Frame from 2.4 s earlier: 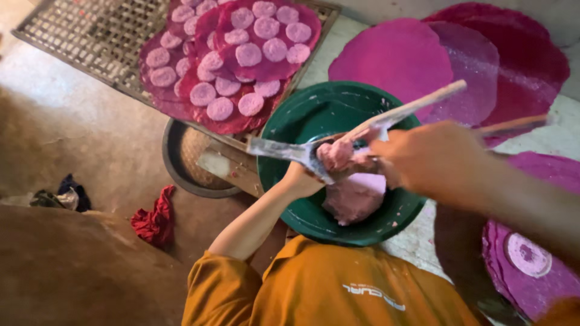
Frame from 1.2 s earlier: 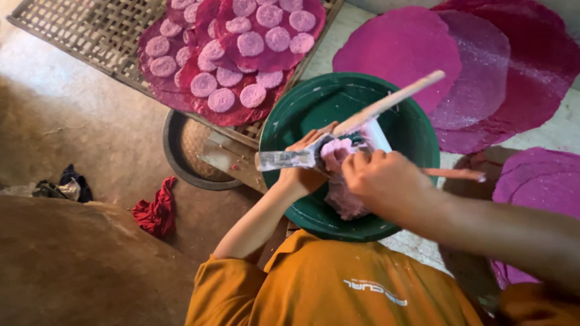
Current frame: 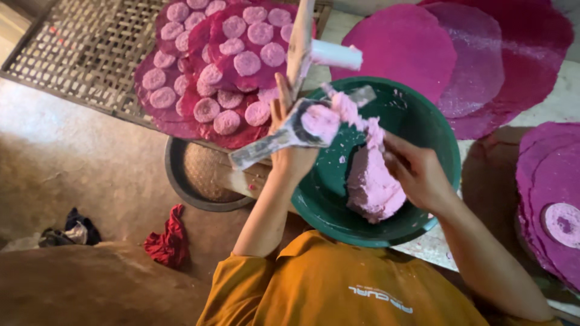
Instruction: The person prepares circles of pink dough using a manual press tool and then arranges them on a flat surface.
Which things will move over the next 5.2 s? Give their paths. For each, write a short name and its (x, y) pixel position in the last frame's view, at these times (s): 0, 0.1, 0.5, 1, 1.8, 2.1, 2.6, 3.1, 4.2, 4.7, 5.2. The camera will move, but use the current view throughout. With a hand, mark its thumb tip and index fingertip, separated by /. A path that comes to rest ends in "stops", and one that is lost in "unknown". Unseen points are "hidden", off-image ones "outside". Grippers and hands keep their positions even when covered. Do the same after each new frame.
wooden press body with brass barrel: (308, 125) (320, 124) (287, 99) (519, 181) outside outside outside outside outside outside outside
wooden press plunger with white piston: (306, 50) (322, 53) (310, 51) outside outside outside outside outside outside outside outside
wooden spatula stick: (381, 140) (380, 150) (418, 208) (370, 184) stops
thin white ring mold: (564, 225) (564, 225) (564, 225) (564, 225) (564, 225) (564, 225) (564, 225) (564, 225) (561, 204) (571, 186) (547, 171)
left hand: (328, 123)/(312, 102) (333, 124)/(319, 103) (308, 114)/(301, 95) (528, 214)/(541, 181) outside outside (571, 112)/outside outside (552, 216)/(571, 178) (564, 213)/(566, 152) outside
right hand: (385, 160)/(378, 138) (377, 163)/(374, 137) (394, 211)/(382, 194) outside outside outside outside outside outside outside outside

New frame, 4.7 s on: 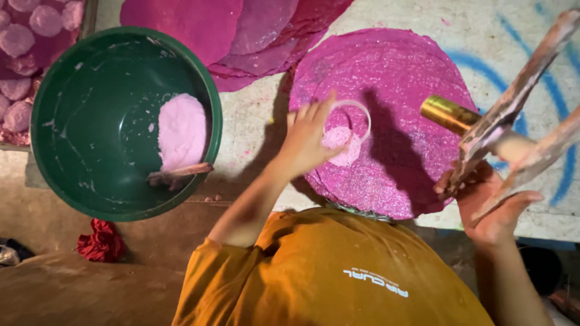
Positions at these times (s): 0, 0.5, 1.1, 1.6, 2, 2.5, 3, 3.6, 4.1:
wooden press body with brass barrel: (485, 134) (380, 120) (322, 101) (327, 86) (338, 99) (338, 79) (367, 67) (466, 110) (486, 129)
wooden press plunger with white piston: (535, 158) (425, 109) (344, 82) (347, 69) (359, 80) (358, 64) (395, 63) (497, 120) (516, 135)
thin white ring mold: (348, 122) (334, 110) (334, 110) (334, 110) (334, 110) (334, 110) (334, 110) (329, 111) (335, 109)
left hand: (345, 151)/(331, 91) (324, 64)/(354, 44) (242, 36)/(265, 46) (258, 17)/(276, 29) (276, 31)/(291, 41) (275, 9)/(293, 18) (313, 90)/(310, 73) (333, 137)/(346, 115) (348, 128)/(326, 78)
right hand: (545, 198)/(463, 159) (444, 138)/(406, 154) (371, 92)/(382, 130) (371, 85)/(379, 94) (385, 89)/(398, 122) (385, 79)/(391, 93) (411, 86)/(403, 101) (494, 162)/(457, 128) (505, 178)/(461, 150)

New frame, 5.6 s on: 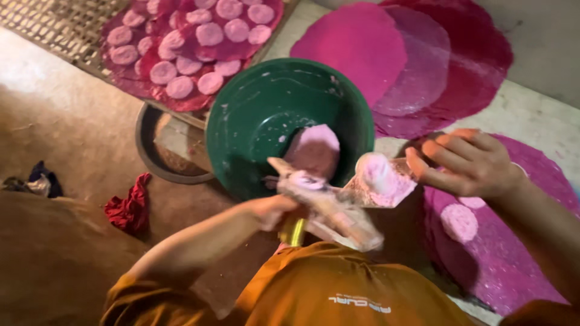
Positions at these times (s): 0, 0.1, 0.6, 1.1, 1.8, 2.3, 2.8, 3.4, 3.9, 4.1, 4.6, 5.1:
wooden press body with brass barrel: (313, 201) (315, 188) (249, 193) (252, 179) (267, 166) (293, 163) (264, 133) (270, 137) (291, 151) (285, 171) (287, 160) (286, 157)
wooden press plunger with white piston: (382, 179) (363, 169) (258, 135) (265, 125) (280, 120) (318, 123) (275, 81) (285, 91) (321, 113) (325, 138) (330, 124) (317, 116)
wooden spatula stick: (272, 181) (272, 181) (329, 180) (364, 167) (410, 181) (404, 159) (345, 184) (364, 157) (404, 128) (405, 167) (404, 149) (397, 160)
left hand: (303, 206)/(325, 203) (321, 208)/(330, 197) (285, 178)/(279, 163) (275, 163)/(261, 150) (284, 160)/(267, 134) (301, 167)/(300, 136) (284, 127)/(271, 112) (278, 136)/(267, 120) (303, 154)/(294, 126) (302, 173)/(303, 147) (306, 170)/(304, 142) (297, 153)/(293, 126)
right hand: (417, 152)/(407, 153) (398, 149)/(386, 140) (340, 189)/(332, 181) (366, 176)/(337, 163) (416, 191)/(395, 175) (337, 170)/(327, 156) (337, 184)/(320, 158) (372, 173)/(362, 157) (332, 154)/(326, 140) (332, 186)/(320, 172) (329, 168)/(326, 162) (327, 170)/(327, 164)

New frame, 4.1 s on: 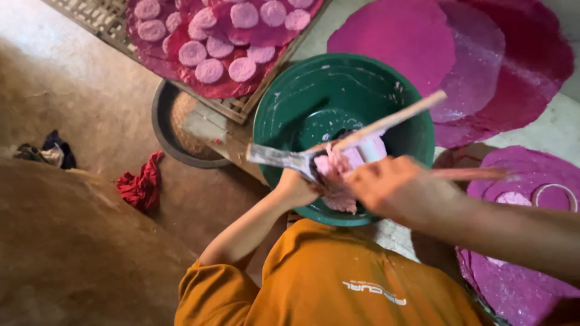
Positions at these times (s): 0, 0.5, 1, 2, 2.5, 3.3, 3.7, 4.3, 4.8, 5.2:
wooden press body with brass barrel: (317, 166) (320, 155) (318, 152) (295, 145) (312, 146) (303, 121) (257, 89) (411, 208) (522, 253) outside
wooden press plunger with white piston: (364, 136) (371, 122) (357, 111) (330, 92) (347, 97) (304, 49) (272, 41) (561, 237) outside outside
wooden spatula stick: (435, 174) (436, 156) (426, 166) (423, 150) (410, 167) (368, 134) (353, 173) (329, 168) stops
left hand: (336, 170)/(338, 143) (340, 167)/(340, 138) (331, 149)/(330, 120) (318, 140)/(311, 120) (320, 142)/(322, 123) (320, 123)/(309, 106) (280, 100)/(276, 93) (419, 236)/(429, 213) (517, 294)/(550, 276) (504, 152)/(493, 122)
right hand: (372, 188)/(360, 172) (369, 168)/(366, 161) (365, 170)/(366, 163) (411, 160)/(400, 147) (351, 159)/(352, 152) (372, 154)/(367, 133) (370, 193)/(356, 164) (532, 243)/outside outside outside/(566, 320)

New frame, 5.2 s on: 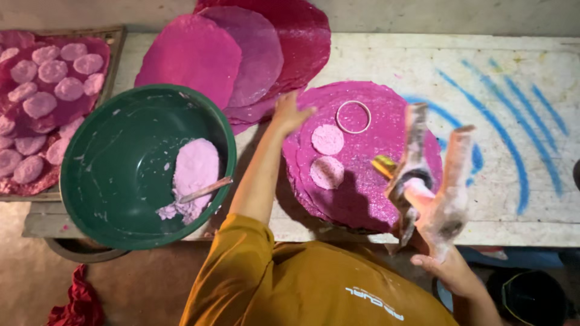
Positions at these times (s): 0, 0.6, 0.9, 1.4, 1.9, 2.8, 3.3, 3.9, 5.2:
wooden press body with brass barrel: (406, 179) (435, 191) (425, 194) (334, 187) (343, 171) (330, 148) (328, 158) (325, 141) (379, 157)
wooden press plunger with white piston: (444, 206) (471, 225) (456, 235) (377, 179) (379, 150) (352, 140) (353, 148) (348, 137) (410, 155)
thin white ring mold: (353, 117) (353, 117) (335, 154) (329, 145) stops
stack of round magenta mesh mats: (362, 156) (366, 173) (358, 180) stops
left hand: (315, 110)/(296, 91) (304, 181)/(297, 161) (327, 144)/(327, 134) (308, 112)/(338, 107) (294, 124)/(302, 107) (282, 94)/(296, 93) (286, 98)/(298, 101) (284, 85)/(305, 80) (332, 112)/(321, 95)
right hand: (411, 263)/(408, 220) (406, 259)/(417, 218) (393, 262)/(404, 219) (411, 222)/(363, 227) (419, 165)/(396, 188) (379, 156)/(385, 186) (379, 161)/(379, 196) (374, 157)/(376, 175) (423, 180)/(398, 188)

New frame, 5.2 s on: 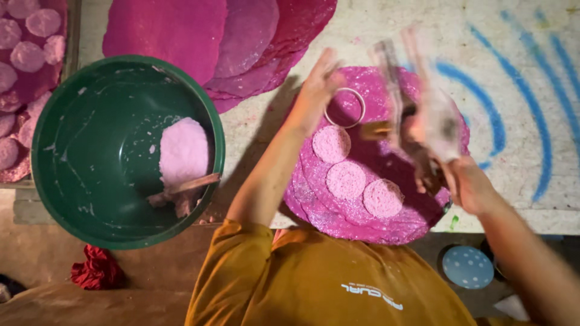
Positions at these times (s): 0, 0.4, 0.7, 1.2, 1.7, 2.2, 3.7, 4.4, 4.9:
wooden press body with brass barrel: (399, 125) (347, 104) (339, 112) (339, 97) (343, 94) (340, 88) outside (70, 291) (70, 275)
wooden press plunger with white piston: (437, 122) (371, 85) (359, 95) (355, 83) (363, 80) (361, 80) outside (88, 237) (34, 219)
wooden spatula stick: (187, 187) (187, 187) (187, 187) (187, 187) (187, 187) (187, 187) (187, 187) (190, 175) (193, 167)
left hand: (345, 74)/(329, 50) (270, 32)/(292, 45) (266, 50)/(286, 61) (267, 28)/(286, 43) (279, 32)/(295, 43) (273, 40)/(303, 24) (292, 315)/(313, 294) (80, 316)/(94, 276) (83, 247)/(43, 239)
right hand: (452, 154)/(419, 158) (402, 93)/(405, 127) (382, 104)/(398, 139) (374, 97)/(382, 105) (383, 89)/(396, 109) (388, 96)/(389, 109) outside (129, 191)/(87, 199) (181, 189)/(173, 183)

